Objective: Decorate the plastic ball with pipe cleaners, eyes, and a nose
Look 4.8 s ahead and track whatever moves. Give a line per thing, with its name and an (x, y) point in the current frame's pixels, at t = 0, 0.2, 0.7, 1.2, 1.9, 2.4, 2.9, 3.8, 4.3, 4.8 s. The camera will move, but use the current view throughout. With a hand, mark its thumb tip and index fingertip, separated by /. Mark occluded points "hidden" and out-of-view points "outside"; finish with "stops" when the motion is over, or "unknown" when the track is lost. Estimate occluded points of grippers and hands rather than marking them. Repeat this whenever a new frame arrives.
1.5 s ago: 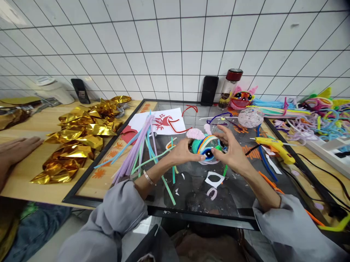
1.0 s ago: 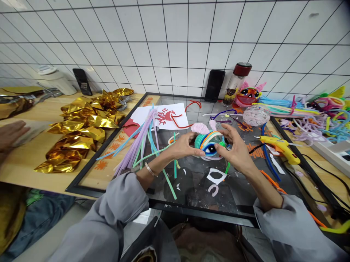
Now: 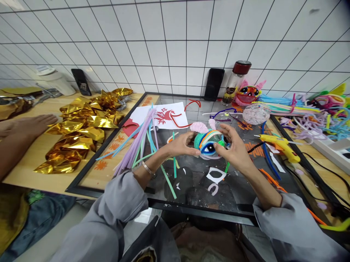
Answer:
left hand: (203, 156)/(204, 138) (201, 155)/(204, 138) (202, 155)/(203, 139) (205, 158)/(203, 138) (209, 155)/(202, 140) (207, 154)/(202, 140) (208, 154)/(202, 140) (202, 158)/(200, 135) (203, 158)/(191, 139) (206, 157)/(204, 140)

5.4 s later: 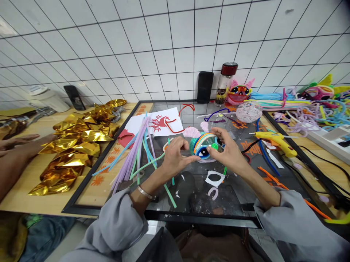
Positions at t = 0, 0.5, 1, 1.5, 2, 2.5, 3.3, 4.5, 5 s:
left hand: (202, 157)/(185, 152) (202, 157)/(191, 141) (202, 158)/(199, 142) (201, 157)/(197, 138) (200, 153)/(194, 133) (200, 154)/(194, 133) (198, 153)/(195, 133) (198, 154)/(195, 133) (202, 156)/(193, 137)
right hand: (207, 149)/(209, 131) (208, 147)/(211, 131) (208, 147)/(211, 131) (208, 148)/(212, 130) (209, 147)/(216, 128) (209, 147)/(217, 127) (210, 146)/(217, 127) (210, 145)/(217, 128) (208, 147)/(215, 130)

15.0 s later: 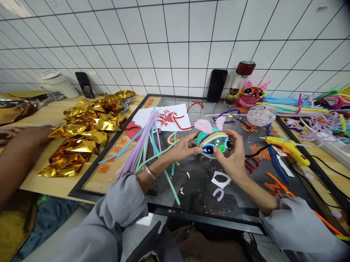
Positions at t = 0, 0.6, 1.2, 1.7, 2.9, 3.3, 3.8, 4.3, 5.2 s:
clear plastic ball decorated with pipe cleaners and eyes: (213, 143) (213, 142) (213, 142) (213, 142) (211, 142) (211, 143) (211, 143) (205, 141) (206, 145)
left hand: (205, 151)/(204, 130) (204, 151)/(204, 131) (205, 150)/(204, 130) (205, 150)/(203, 130) (210, 150)/(205, 136) (210, 151)/(205, 139) (208, 151)/(204, 138) (203, 150)/(198, 136) (202, 154)/(199, 135)
right hand: (214, 148)/(226, 132) (214, 147)/(225, 132) (217, 146)/(225, 132) (215, 146)/(224, 132) (218, 142)/(225, 132) (213, 144)/(223, 130) (211, 144)/(223, 130) (207, 142)/(217, 129) (216, 144)/(221, 130)

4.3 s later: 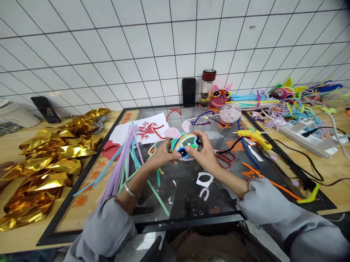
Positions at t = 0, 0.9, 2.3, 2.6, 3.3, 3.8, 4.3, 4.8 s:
yellow hot glue gun: (255, 137) (255, 137) (259, 119) (258, 121) (219, 127) (214, 134) (212, 135) (211, 136)
right hand: (186, 147)/(193, 133) (192, 147)/(197, 133) (247, 126)/(251, 129) (248, 126)/(256, 130) (219, 136)/(230, 137) (215, 140)/(220, 141) (215, 140)/(218, 143) (218, 142)/(219, 146)

